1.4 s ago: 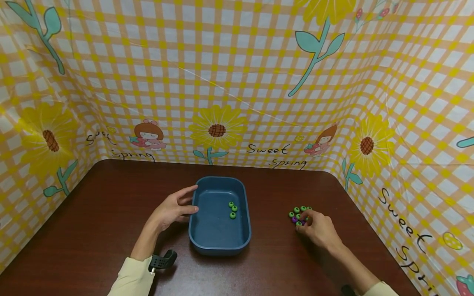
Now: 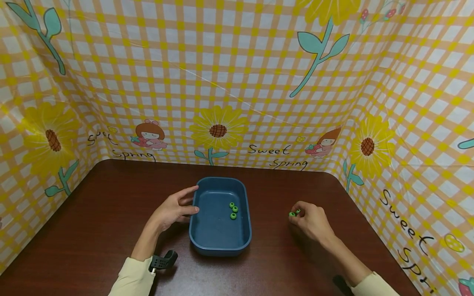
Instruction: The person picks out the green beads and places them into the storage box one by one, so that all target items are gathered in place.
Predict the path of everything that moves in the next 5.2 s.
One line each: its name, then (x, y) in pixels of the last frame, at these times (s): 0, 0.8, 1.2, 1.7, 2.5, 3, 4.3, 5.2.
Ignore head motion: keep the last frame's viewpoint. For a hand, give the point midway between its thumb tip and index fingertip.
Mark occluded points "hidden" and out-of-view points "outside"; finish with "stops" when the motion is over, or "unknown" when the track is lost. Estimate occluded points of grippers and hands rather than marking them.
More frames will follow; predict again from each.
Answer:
green bead: (293, 215) (269, 201) (259, 196) (246, 197) (233, 199) (232, 200) stops
right hand: (302, 215) (280, 201) (269, 197) (256, 197) (244, 198) (243, 199) (242, 202) (241, 203)

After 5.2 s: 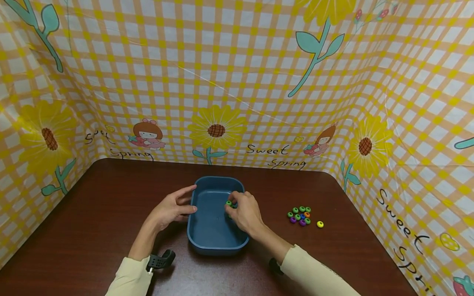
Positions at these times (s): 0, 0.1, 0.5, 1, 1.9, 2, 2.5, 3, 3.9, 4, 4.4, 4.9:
right hand: (239, 203) (239, 203) (239, 203) (239, 203) (244, 193) (250, 191) (283, 196) (306, 204) (317, 220) stops

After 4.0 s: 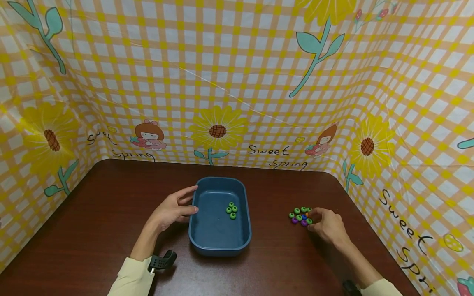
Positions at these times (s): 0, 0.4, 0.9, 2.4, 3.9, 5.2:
green bead: (309, 221) (309, 222) (309, 222) (278, 201) (232, 202) (227, 211)
right hand: (319, 221) (319, 221) (319, 221) (288, 200) (243, 201) (238, 210)

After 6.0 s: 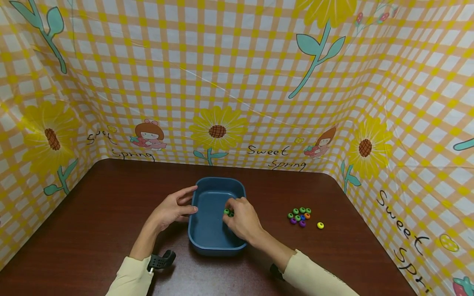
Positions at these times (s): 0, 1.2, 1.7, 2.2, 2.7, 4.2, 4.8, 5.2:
green bead: (290, 215) (290, 215) (290, 215) (290, 215) hidden (290, 214) (271, 199) (254, 196)
right hand: (238, 211) (237, 211) (237, 207) (258, 197) (285, 202) (299, 212) (281, 197) (263, 195)

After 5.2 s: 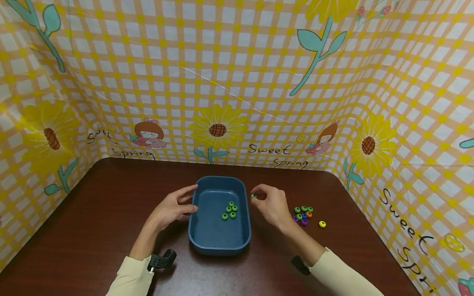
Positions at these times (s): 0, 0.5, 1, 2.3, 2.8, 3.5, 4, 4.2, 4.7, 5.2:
green bead: (254, 196) (235, 200) (230, 206) (228, 212) (228, 213) (229, 213) (215, 224) stops
right hand: (264, 195) (246, 200) (241, 205) (239, 211) (239, 212) (239, 212) (239, 212) (239, 212) (240, 206) (254, 201)

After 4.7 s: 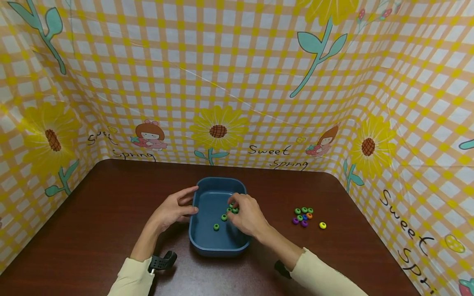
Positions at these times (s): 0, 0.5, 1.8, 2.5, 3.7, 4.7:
green bead: (299, 218) (299, 218) (299, 218) (299, 217) (287, 203) (242, 200)
right hand: (241, 207) (254, 202) (310, 212) (308, 215) (298, 202) (252, 199)

